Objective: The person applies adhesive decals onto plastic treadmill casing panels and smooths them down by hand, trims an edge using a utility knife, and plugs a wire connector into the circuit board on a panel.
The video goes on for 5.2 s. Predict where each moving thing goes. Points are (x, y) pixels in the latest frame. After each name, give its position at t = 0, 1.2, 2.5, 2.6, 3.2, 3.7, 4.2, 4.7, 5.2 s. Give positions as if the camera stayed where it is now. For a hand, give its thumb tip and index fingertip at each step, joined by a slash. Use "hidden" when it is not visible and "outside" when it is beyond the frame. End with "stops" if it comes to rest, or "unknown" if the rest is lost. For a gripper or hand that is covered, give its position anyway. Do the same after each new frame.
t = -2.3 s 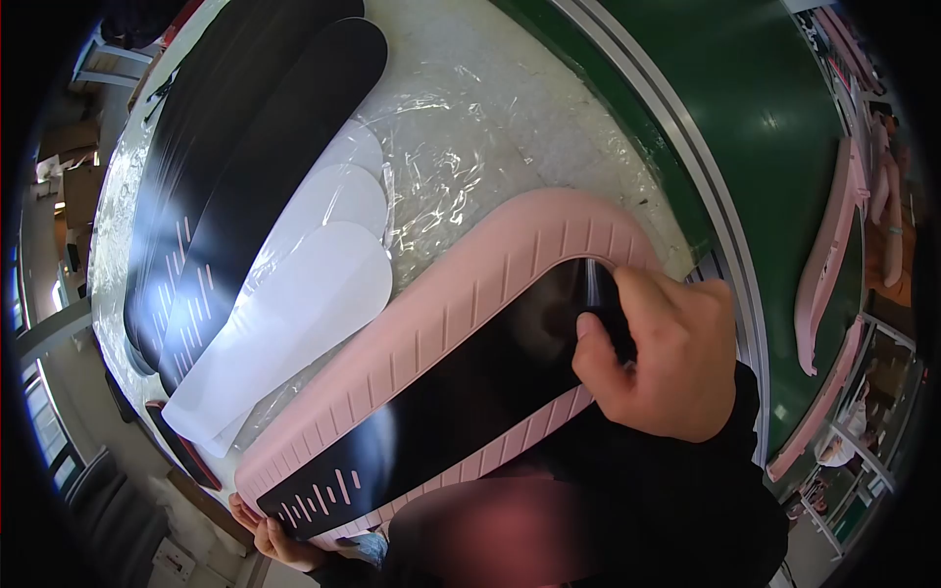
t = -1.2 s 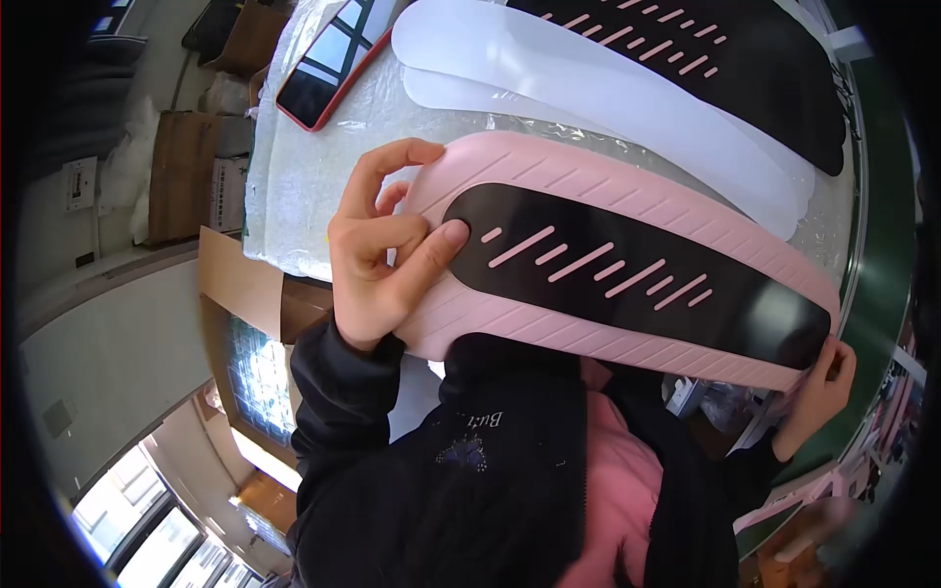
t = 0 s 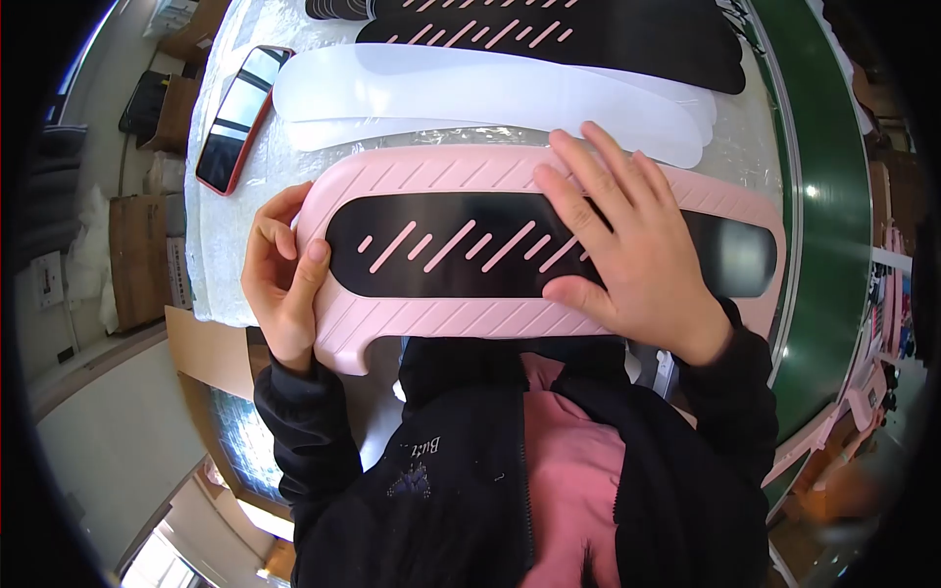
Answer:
black slotted adhesive decal: (551, 245) (557, 242) (543, 236) (546, 233) (546, 231) (544, 230) stops
left hand: (323, 240)/(294, 257) (317, 236)/(296, 258) (380, 214)/(381, 170) (374, 217)/(378, 172) stops
right hand: (555, 323)/(546, 212) (635, 274)/(586, 278) (568, 248)/(560, 157) (571, 252)/(569, 156) (567, 242)/(569, 162) (573, 241)/(570, 162) (572, 239)/(569, 161) (571, 250)/(567, 156) (575, 254)/(570, 162)

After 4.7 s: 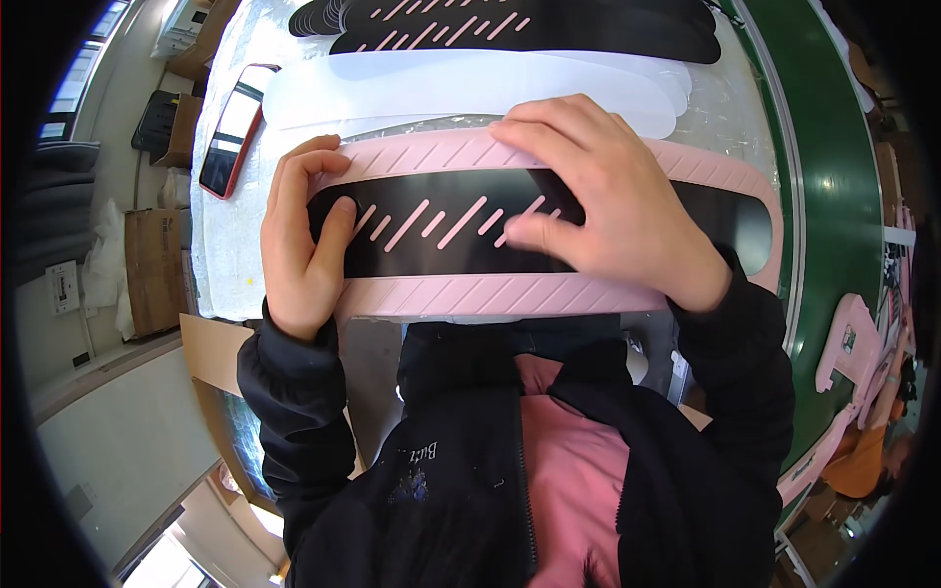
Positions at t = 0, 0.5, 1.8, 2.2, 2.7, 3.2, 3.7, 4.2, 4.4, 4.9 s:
pink ribbed plastic casing panel: (529, 222) (529, 221) (533, 216) (562, 224) (563, 219) (563, 219) (563, 219) (569, 219) (567, 218) (566, 230)
black slotted adhesive decal: (522, 219) (522, 217) (529, 213) (564, 220) (563, 217) (563, 217) (563, 217) (569, 214) (571, 215) (568, 231)
left hand: (336, 204)/(340, 165) (337, 205)/(338, 167) (339, 202)/(340, 163) (418, 217)/(359, 132) (418, 208)/(365, 128) (504, 173)/(490, 111) (505, 171)/(490, 116) (644, 225)/(621, 115) (681, 238)/(660, 134) (673, 176)/(655, 138)
right hand: (528, 225)/(509, 129) (531, 228)/(511, 134) (549, 245)/(517, 139) (599, 277)/(598, 169) (659, 332)/(670, 273) (578, 328)/(596, 225) (620, 309)/(641, 217) (725, 261)/(751, 189) (701, 247)/(724, 163) (696, 216)/(715, 150)

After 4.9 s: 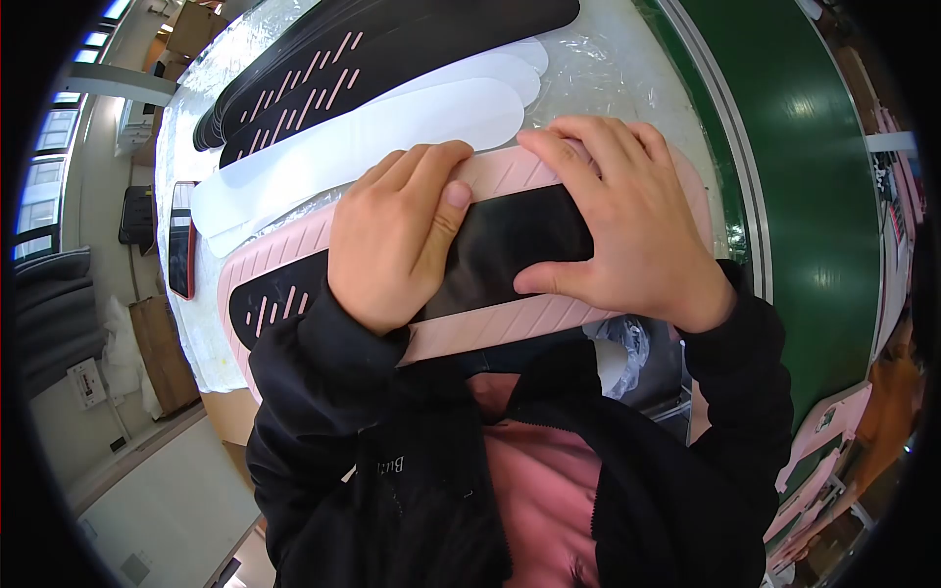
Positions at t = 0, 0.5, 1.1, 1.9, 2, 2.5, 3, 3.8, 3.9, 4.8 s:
pink ribbed plastic casing panel: (470, 254) (466, 254) (439, 195) (449, 230) (448, 236) (456, 256) (455, 249) (450, 232) (449, 233) (440, 258)
black slotted adhesive decal: (473, 254) (483, 247) (439, 194) (443, 228) (444, 235) (447, 255) (444, 248) (443, 231) (443, 233) (434, 259)
left hand: (482, 196)/(464, 157) (538, 254)/(507, 142) (677, 266)/(670, 150) (651, 258)/(676, 233) (661, 252)/(685, 225) (653, 254)/(675, 226) (658, 255)/(676, 230) (679, 246)/(688, 235) (677, 240)/(687, 234) (635, 299)/(562, 214)
right hand: (539, 225)/(537, 141) (545, 201)/(536, 130) (666, 94)/(648, 72) (713, 172)/(701, 157) (711, 175)/(701, 161) (711, 181)/(705, 174) (710, 186)/(711, 177) (713, 189)/(711, 182) (712, 188)/(710, 181) (703, 189)/(698, 173)

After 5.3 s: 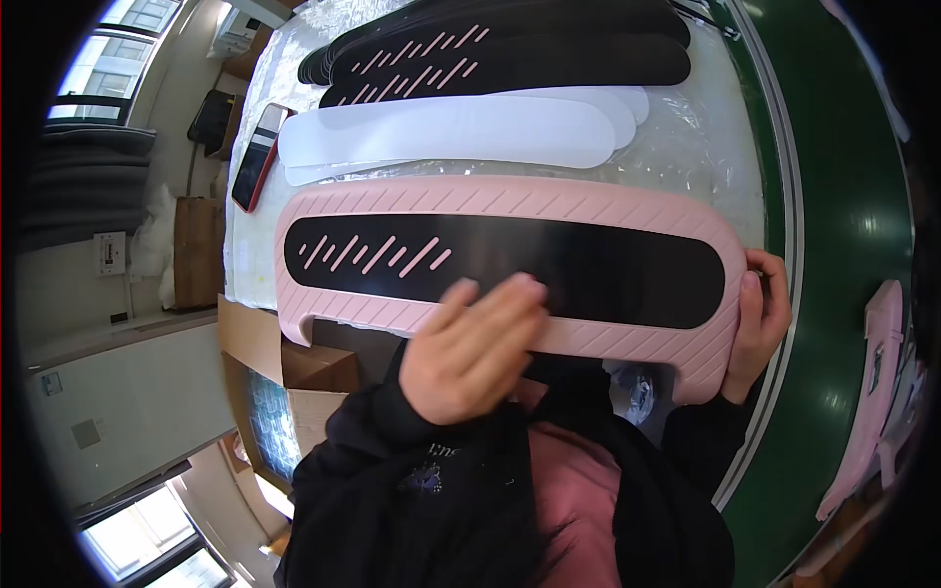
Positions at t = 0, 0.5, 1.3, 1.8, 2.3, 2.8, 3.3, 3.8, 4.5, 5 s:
pink ribbed plastic casing panel: (507, 265) (496, 261) (584, 269) (452, 262) (477, 298) (499, 343) (497, 432) (556, 465) (663, 531) (669, 353)
black slotted adhesive decal: (507, 262) (422, 255) (542, 269) (402, 285) (458, 315) (482, 279) (471, 411) (515, 355) (557, 313) (563, 266)
pink casing panel with circuit board: (870, 394) (870, 394) (870, 394) (870, 394) (870, 394) (870, 394) (870, 394) (870, 394) (832, 526) (889, 198)
left hand: (517, 364)/(528, 307) (286, 273)/(274, 240) (294, 268)/(274, 227) (321, 311)/(312, 267) (306, 311)/(310, 285) (351, 319)/(318, 269) (578, 386)/(590, 286) (598, 346)/(648, 293) (497, 350)/(493, 250) (473, 299)/(484, 234)
right hand: (748, 272)/(744, 256) (744, 281)/(757, 250) (746, 275)/(757, 247) (580, 368)/(628, 313) (590, 373)/(602, 348) (526, 341)/(530, 293) (623, 418)/(707, 404) (703, 417)/(772, 386) (836, 476)/(840, 486) (839, 198)/(843, 193)

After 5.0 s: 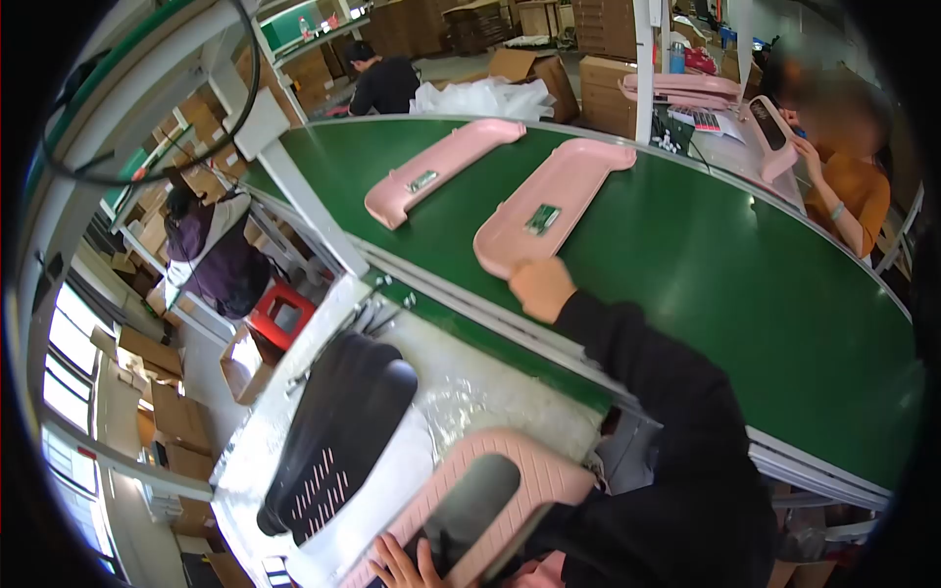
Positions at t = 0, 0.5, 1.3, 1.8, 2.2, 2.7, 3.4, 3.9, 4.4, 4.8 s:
pink ribbed plastic casing panel: (448, 529) (556, 397) (556, 397) (556, 397) (556, 397) (556, 397) (556, 397) (439, 507) (456, 494) (454, 493)
black slotted adhesive decal: (453, 522) (426, 531) (426, 531) (426, 531) (426, 531) (426, 531) (426, 531) (442, 511) (448, 504) (446, 504)
pink casing panel with circuit board: (551, 206) (587, 194) stops
orange utility knife: hidden hidden (726, 3) (735, 49) (755, 89) (633, 162) (484, 406) (509, 436) stops

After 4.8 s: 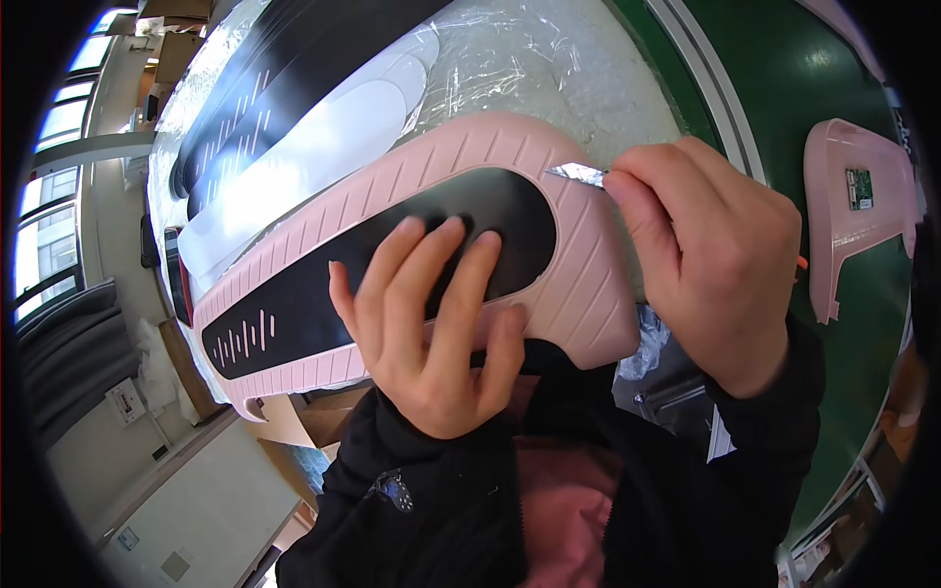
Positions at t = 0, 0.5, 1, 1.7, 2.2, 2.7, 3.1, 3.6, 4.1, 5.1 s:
pink ribbed plastic casing panel: (394, 257) (396, 258) (398, 259) (383, 278) (371, 285) (315, 303) stops
black slotted adhesive decal: (379, 253) (384, 254) (381, 255) (338, 294) (313, 318) (269, 316) (256, 312) (273, 306) (267, 312) (267, 316)
orange utility knife: (647, 197) (634, 196) (636, 177) (653, 122) (561, 145) (392, 372) (347, 358) (347, 372) (393, 401) (370, 406)
left hand: (500, 310)/(493, 252) (511, 299)/(491, 236) (512, 297)/(485, 249) (540, 241)/(480, 241) (440, 261)/(432, 249) (290, 339)/(325, 321) (280, 352)/(342, 344) (312, 345)/(340, 344) (294, 345)/(332, 348) (291, 332)/(330, 346)
right hand: (629, 186)/(642, 182) (622, 195)/(630, 185) (627, 179)/(630, 166) (571, 148)/(599, 136) (583, 132)/(582, 126) (438, 338)/(436, 313) (408, 350)/(385, 331) (408, 360)/(391, 344) (440, 388)/(429, 369) (430, 374)/(417, 359)

